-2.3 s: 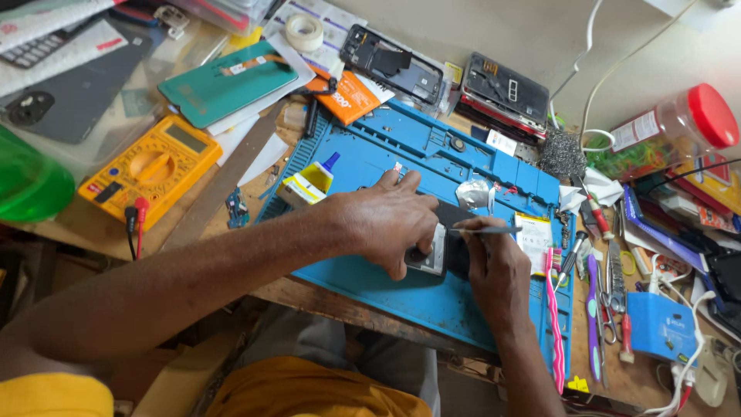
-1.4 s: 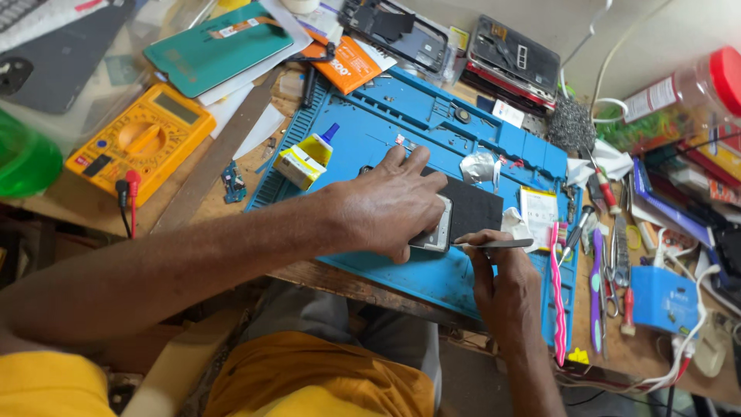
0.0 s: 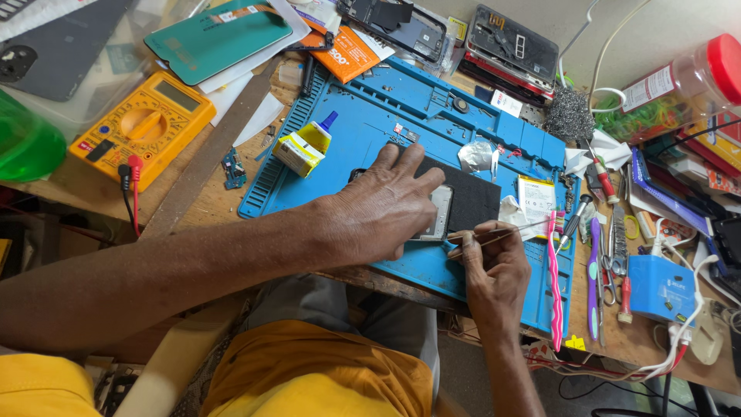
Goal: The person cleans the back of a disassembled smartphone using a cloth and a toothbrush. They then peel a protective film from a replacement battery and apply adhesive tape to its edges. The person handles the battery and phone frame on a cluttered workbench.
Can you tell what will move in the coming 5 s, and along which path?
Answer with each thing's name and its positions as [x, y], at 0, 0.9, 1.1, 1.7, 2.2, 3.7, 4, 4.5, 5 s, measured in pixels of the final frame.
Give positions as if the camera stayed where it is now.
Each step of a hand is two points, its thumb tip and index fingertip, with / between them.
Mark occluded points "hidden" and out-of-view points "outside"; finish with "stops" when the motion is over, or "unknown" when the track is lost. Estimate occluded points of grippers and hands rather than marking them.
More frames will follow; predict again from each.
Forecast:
grey smartphone frame: [431, 211] [431, 202] [447, 217] [444, 222] [439, 225] stops
metal tweezers: [498, 235] [605, 302] [569, 299] [436, 234] [451, 246] [425, 254] [425, 257] [431, 252] [431, 251]
left hand: [388, 246]/[403, 225] [429, 236]/[415, 180] [447, 290]/[428, 227] [386, 255]/[382, 151] [389, 267]/[384, 170] [395, 274]/[384, 197] stops
right hand: [468, 236]/[477, 230] [573, 271]/[571, 262] [556, 268]/[550, 256] [415, 222]/[421, 202] [426, 230]/[434, 213] [404, 242]/[410, 223] [405, 244]/[409, 225] [408, 241]/[410, 224] [407, 237]/[412, 222]

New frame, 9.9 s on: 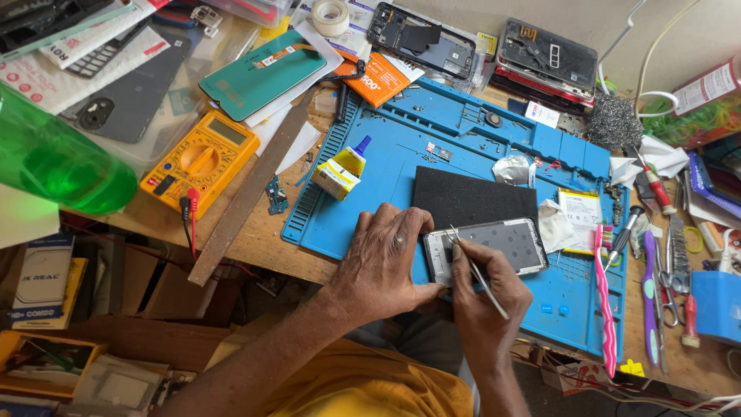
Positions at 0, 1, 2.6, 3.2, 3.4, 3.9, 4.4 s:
metal tweezers: [478, 273] [509, 266] [597, 296] stops
pink and white toothbrush: [606, 301] [606, 301] [635, 251] [471, 246] [472, 250] [485, 243] [558, 242]
right hand: [456, 253]/[462, 243] [482, 247]/[485, 238] [613, 272]/[619, 249] [479, 262]/[469, 236] [487, 258]/[480, 235] [495, 262]/[488, 241] [545, 262]/[537, 251]

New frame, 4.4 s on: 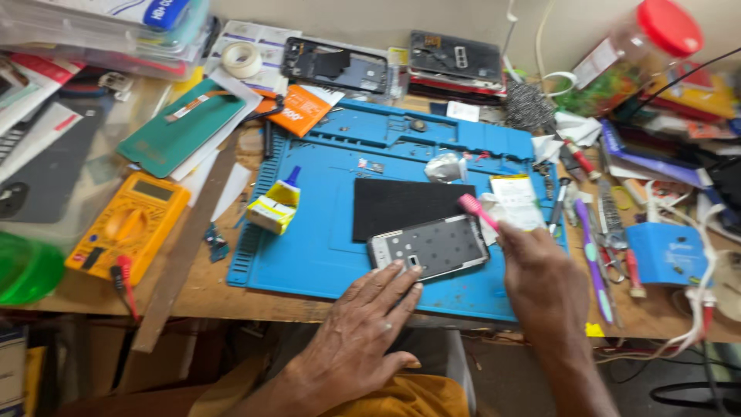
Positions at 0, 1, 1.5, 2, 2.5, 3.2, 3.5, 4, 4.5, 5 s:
pink and white toothbrush: [498, 227] [543, 292] [554, 284] [518, 280] [502, 302] [429, 278] [446, 303] [413, 268] [416, 273] [547, 237]
left hand: [419, 365]/[419, 285] [408, 292]/[395, 233] [403, 288]/[394, 232] [403, 290]/[394, 229] [385, 292]/[389, 224] [376, 293]/[382, 219] [364, 291]/[382, 225] [364, 289]/[379, 211] [401, 308]/[379, 205] [404, 293]/[392, 210]
right hand: [495, 248]/[487, 239] [540, 288]/[537, 273] [556, 296]/[553, 277] [527, 292]/[528, 271] [500, 319]/[496, 297] [447, 311]/[436, 281] [462, 339]/[442, 302] [428, 297]/[417, 267] [438, 296]/[425, 266] [545, 257]/[545, 251]

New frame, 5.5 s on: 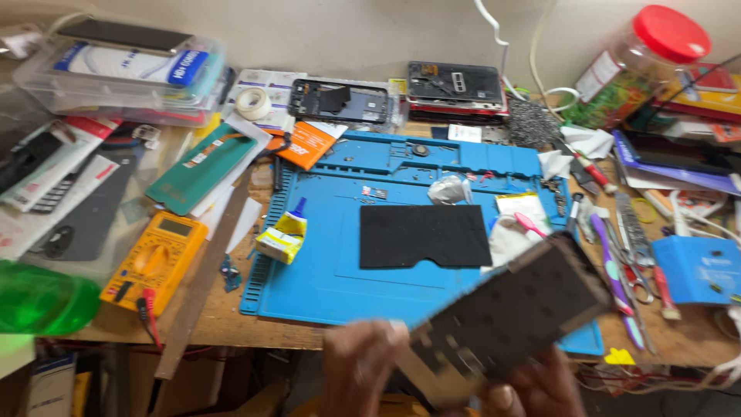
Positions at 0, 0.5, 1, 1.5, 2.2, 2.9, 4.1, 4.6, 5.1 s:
grey smartphone frame: [504, 321] [465, 233] [437, 239] [461, 245] [462, 268] [463, 289] stops
green replacement panel with orange flex cable: [203, 168] [203, 168] [247, 164] [256, 153] [426, 250] [422, 354] [389, 319] [425, 271] [430, 249]
white paper sheet: [232, 174] [232, 174] [268, 171] [279, 173] [295, 239] stops
left hand: [439, 385]/[409, 324] [260, 204]/[237, 158] [244, 199]/[213, 145] [246, 186]/[217, 128] [398, 290]/[389, 219] [418, 308]/[398, 240] [385, 276]/[395, 232] [429, 208]/[443, 186] [454, 193]/[456, 182]
right hand: [569, 282]/[580, 261] [483, 215]/[475, 209] [440, 282]/[435, 212] [394, 291]/[402, 234] [449, 247]/[471, 204] [460, 245]/[450, 238] [496, 214]/[505, 203] [505, 200]/[506, 189] [479, 197]/[478, 183]

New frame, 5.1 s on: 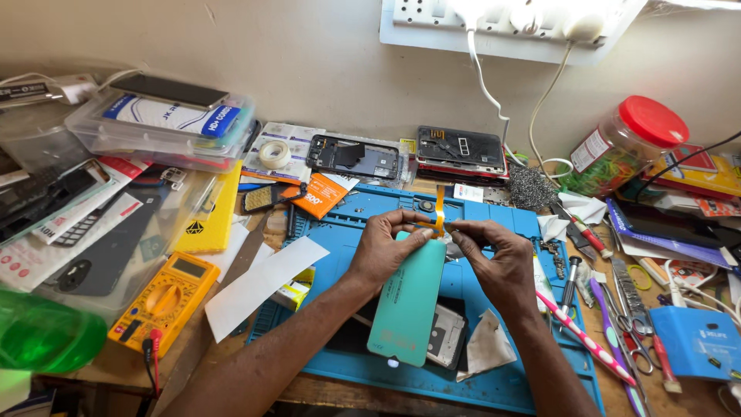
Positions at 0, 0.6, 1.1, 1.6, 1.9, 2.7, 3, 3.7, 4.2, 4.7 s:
green replacement panel with orange flex cable: [408, 299] [410, 303] [411, 303] [431, 302] [446, 307] [422, 303] [436, 265] [422, 255] [421, 256] [426, 241]
crumpled white cloth: [487, 346] [487, 346] [487, 346] [487, 346] [487, 346] [487, 346] [487, 346] [520, 306] [434, 265] [401, 252]
left hand: [431, 235]/[432, 223] [432, 238]/[429, 223] [432, 237]/[428, 224] [437, 239]/[432, 228] [447, 256]/[439, 230] [435, 242]/[422, 222] [410, 216]/[452, 237] [386, 211]/[446, 231] [391, 220]/[444, 228] [374, 209]/[445, 220]
right hand: [456, 239]/[454, 224] [452, 243]/[452, 233] [452, 246]/[450, 235] [442, 243]/[445, 231] [442, 244]/[445, 236] [447, 262]/[439, 256] [463, 240]/[462, 231] [535, 306]/[535, 294] [405, 351]/[428, 266] [387, 344]/[409, 258]

